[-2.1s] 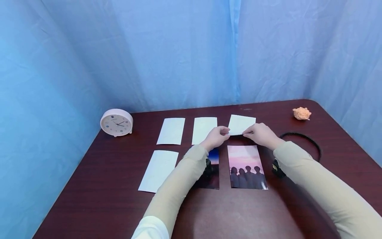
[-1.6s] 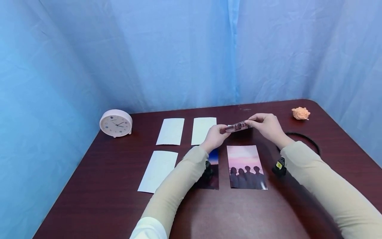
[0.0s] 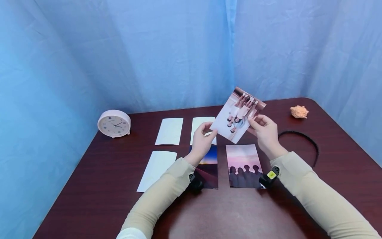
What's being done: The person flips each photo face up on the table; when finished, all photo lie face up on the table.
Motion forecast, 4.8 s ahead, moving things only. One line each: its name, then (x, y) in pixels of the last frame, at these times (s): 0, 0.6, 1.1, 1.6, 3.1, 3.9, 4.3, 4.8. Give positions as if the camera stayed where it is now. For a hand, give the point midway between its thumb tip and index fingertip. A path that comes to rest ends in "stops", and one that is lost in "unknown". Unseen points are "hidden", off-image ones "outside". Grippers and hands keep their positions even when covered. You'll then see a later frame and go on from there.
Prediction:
family portrait photo: (238, 116) (233, 116) (227, 124) (221, 137) (218, 126) (223, 115) (222, 114) (220, 122)
left hand: (219, 127) (215, 129) (209, 134) (201, 136) (192, 127) (214, 125) (215, 125) (213, 131)
right hand: (252, 118) (247, 121) (250, 120) (244, 123) (241, 123) (244, 122) (242, 124) (241, 125)

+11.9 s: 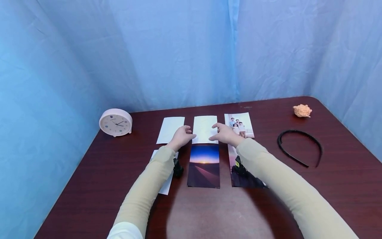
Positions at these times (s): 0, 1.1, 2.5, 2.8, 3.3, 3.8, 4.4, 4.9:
photo of business group by buildings: (205, 129) (204, 130) (203, 128) (203, 129) (206, 129) (199, 122) (207, 114) (217, 106)
left hand: (196, 131) (201, 134) (203, 134) (202, 135) (202, 134) (196, 116) (193, 115) (195, 119)
right hand: (213, 132) (215, 132) (211, 131) (211, 135) (214, 134) (214, 126) (221, 112) (231, 109)

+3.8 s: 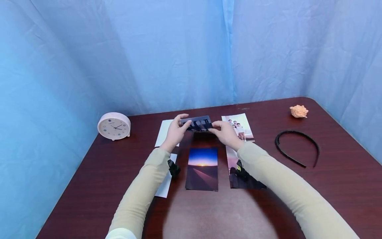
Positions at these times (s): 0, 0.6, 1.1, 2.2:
photo of business group by buildings: (197, 124) (205, 116) (214, 108) hidden
right hand: (212, 128) (218, 114) (228, 111) unknown

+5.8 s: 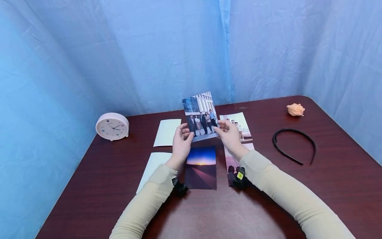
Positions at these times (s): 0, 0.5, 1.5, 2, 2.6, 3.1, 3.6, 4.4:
photo of business group by buildings: (201, 116) (201, 115) (200, 118) (201, 122) (202, 126) (203, 129) stops
left hand: (193, 128) (195, 128) (193, 127) (193, 131) (194, 136) (195, 137) (194, 137) (189, 135)
right hand: (218, 125) (217, 124) (216, 127) (216, 128) (216, 133) stops

